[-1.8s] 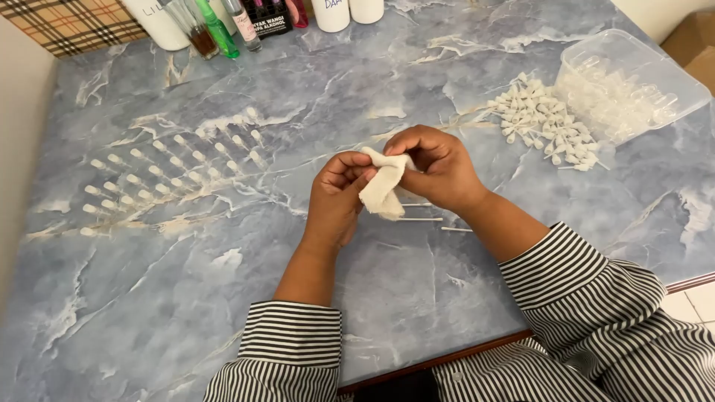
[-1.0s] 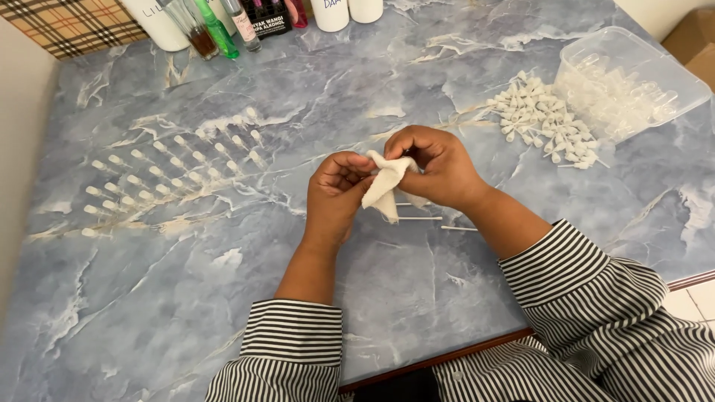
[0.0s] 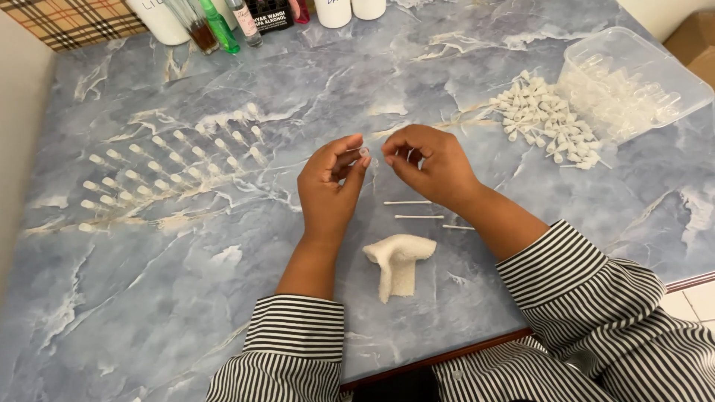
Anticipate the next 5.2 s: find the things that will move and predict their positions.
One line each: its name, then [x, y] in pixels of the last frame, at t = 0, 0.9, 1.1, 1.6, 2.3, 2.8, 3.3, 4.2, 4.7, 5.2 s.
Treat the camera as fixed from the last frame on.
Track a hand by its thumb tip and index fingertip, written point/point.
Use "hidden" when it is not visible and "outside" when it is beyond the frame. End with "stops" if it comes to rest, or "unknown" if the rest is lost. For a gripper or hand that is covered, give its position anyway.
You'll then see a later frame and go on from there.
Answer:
small clear vial with white cap: [362, 153] hidden hidden hidden [374, 149] [377, 147] [374, 149] [379, 154] stops
left hand: [366, 157]/[359, 137] [375, 161]/[377, 152] [373, 161]/[379, 151] [375, 161]/[383, 146] [370, 158]/[363, 145] [377, 163]/[365, 144] [379, 162]/[371, 144] [379, 165]/[375, 146] stops
right hand: [390, 159]/[384, 152] [378, 173]/[367, 128] [376, 172]/[370, 119] [378, 169]/[376, 118] [383, 148]/[374, 131] [383, 149]/[383, 127] [378, 157]/[378, 134] [382, 159]/[382, 142] [383, 160]/[384, 144] [383, 161]/[384, 147]

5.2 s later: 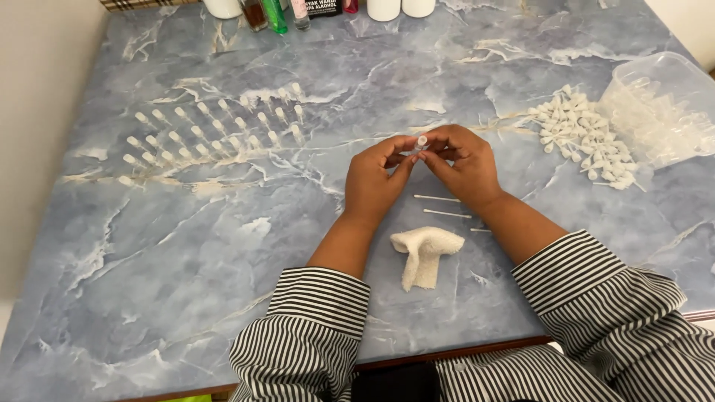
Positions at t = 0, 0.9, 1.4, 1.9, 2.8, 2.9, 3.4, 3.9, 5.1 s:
small clear vial with white cap: [420, 146] [269, 129] [150, 196] [159, 186] [153, 184] stops
left hand: [417, 156]/[417, 138] [271, 142]/[263, 123] [154, 204]/[143, 194] [164, 211]/[149, 187] [162, 211]/[143, 189] [162, 211]/[144, 190] [160, 209]/[145, 193] [155, 210]/[154, 207] [437, 205]/[442, 190]
right hand: [421, 152]/[425, 137] [268, 139]/[269, 124] [158, 197]/[153, 185] [166, 187]/[160, 177] [170, 188]/[156, 167] [170, 189]/[155, 167] [165, 193]/[148, 163] [153, 190]/[138, 175] [437, 203]/[434, 196]

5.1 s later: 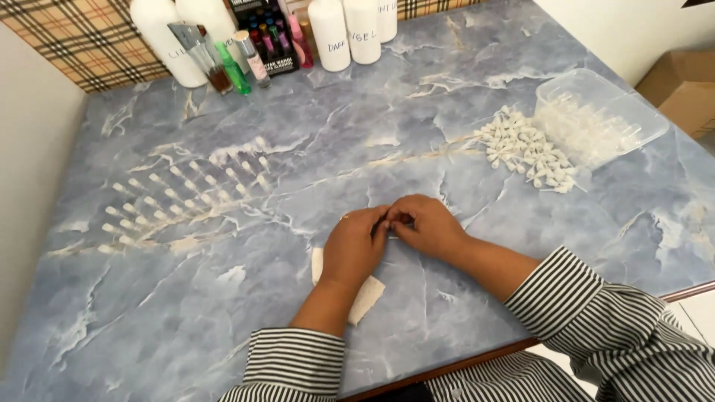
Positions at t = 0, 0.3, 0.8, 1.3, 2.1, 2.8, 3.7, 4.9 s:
small clear uncapped vial: hidden hidden hidden hidden hidden hidden [595, 69] [396, 168]
left hand: [387, 227]/[391, 213] [390, 228]/[392, 215] [396, 227]/[395, 207] [473, 171]/[469, 141] [572, 97]/[576, 89] [573, 96]/[576, 97] [601, 68]/[605, 52] [397, 175]/[394, 155]
right hand: [392, 225]/[389, 219] [394, 226]/[391, 222] [396, 225]/[391, 219] [471, 143]/[467, 138] [602, 110]/[589, 90] [592, 104]/[581, 99] [608, 82]/[600, 77] [400, 180]/[398, 172]

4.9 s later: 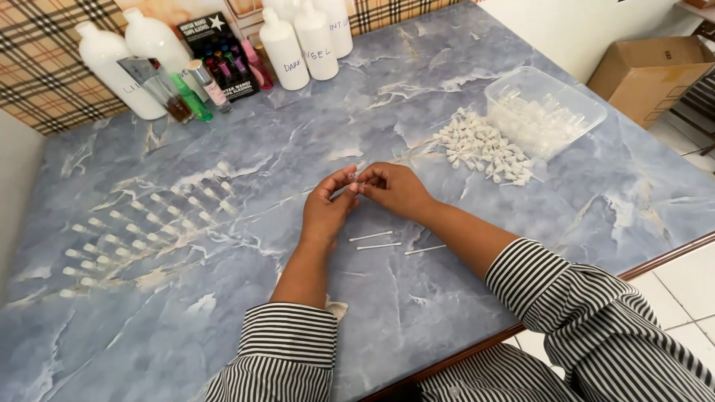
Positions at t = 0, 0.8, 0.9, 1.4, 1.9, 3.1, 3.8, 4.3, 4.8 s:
left hand: [356, 185]/[352, 167] [355, 180]/[353, 167] [357, 182]/[356, 169] [356, 186]/[348, 162] [360, 188]/[354, 166] [360, 186]/[350, 158] [357, 188]/[334, 155] [363, 189]/[348, 161] [364, 190]/[353, 162]
right hand: [360, 190]/[358, 182] [362, 192]/[359, 171] [364, 187]/[358, 165] [370, 176]/[366, 168] [371, 177]/[369, 168] [365, 186]/[363, 168] stops

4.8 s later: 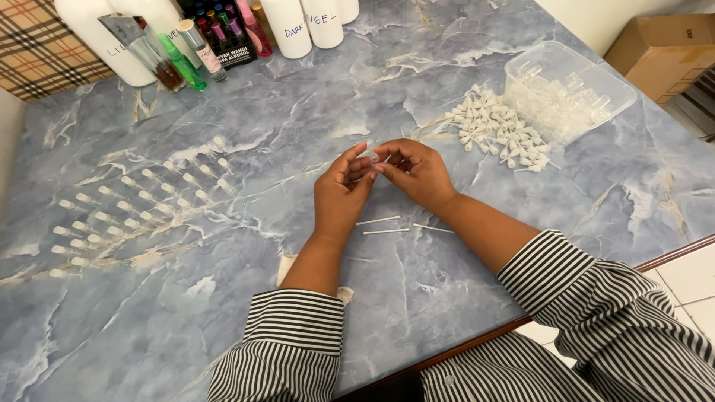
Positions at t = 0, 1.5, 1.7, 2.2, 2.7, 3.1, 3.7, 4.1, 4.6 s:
white cloth: [344, 295] [344, 295] [344, 295] [336, 290] [352, 237] [401, 154] [386, 170] [389, 169] [389, 157]
small clear uncapped vial: [374, 159] [368, 169] [347, 189] [342, 156] [347, 148] [364, 146] stops
left hand: [376, 174]/[365, 143] [368, 181]/[366, 164] [351, 199]/[349, 184] [351, 162]/[340, 146] [355, 155]/[346, 139] [366, 160]/[358, 142] [379, 163]/[366, 146] [375, 161]/[363, 144] [371, 159]/[360, 143]
right hand: [377, 166]/[377, 149] [372, 172]/[372, 162] [372, 173]/[372, 164] [342, 286]/[340, 273] [365, 234]/[359, 231] [421, 122]/[414, 120] [381, 145]/[375, 142] [377, 151]/[376, 143] [390, 143]/[394, 136]

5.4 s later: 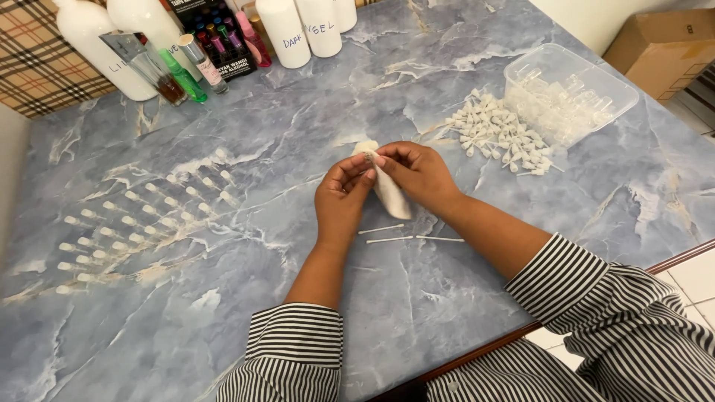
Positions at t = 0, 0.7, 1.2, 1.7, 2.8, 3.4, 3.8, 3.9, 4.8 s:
small clear uncapped vial: [370, 159] [366, 158] [369, 158] [365, 160] [361, 171] [365, 169] stops
left hand: [374, 171]/[363, 156] [370, 171]/[360, 155] [370, 171]/[363, 156] [368, 171]/[363, 158] [358, 170]/[360, 165] [367, 174]/[362, 166] [373, 180]/[369, 171] [373, 181]/[368, 171] [370, 174]/[363, 164]
right hand: [376, 158]/[373, 155] [373, 165]/[373, 163] [377, 158]/[377, 153] [369, 167]/[366, 151] [375, 174]/[371, 161] stops

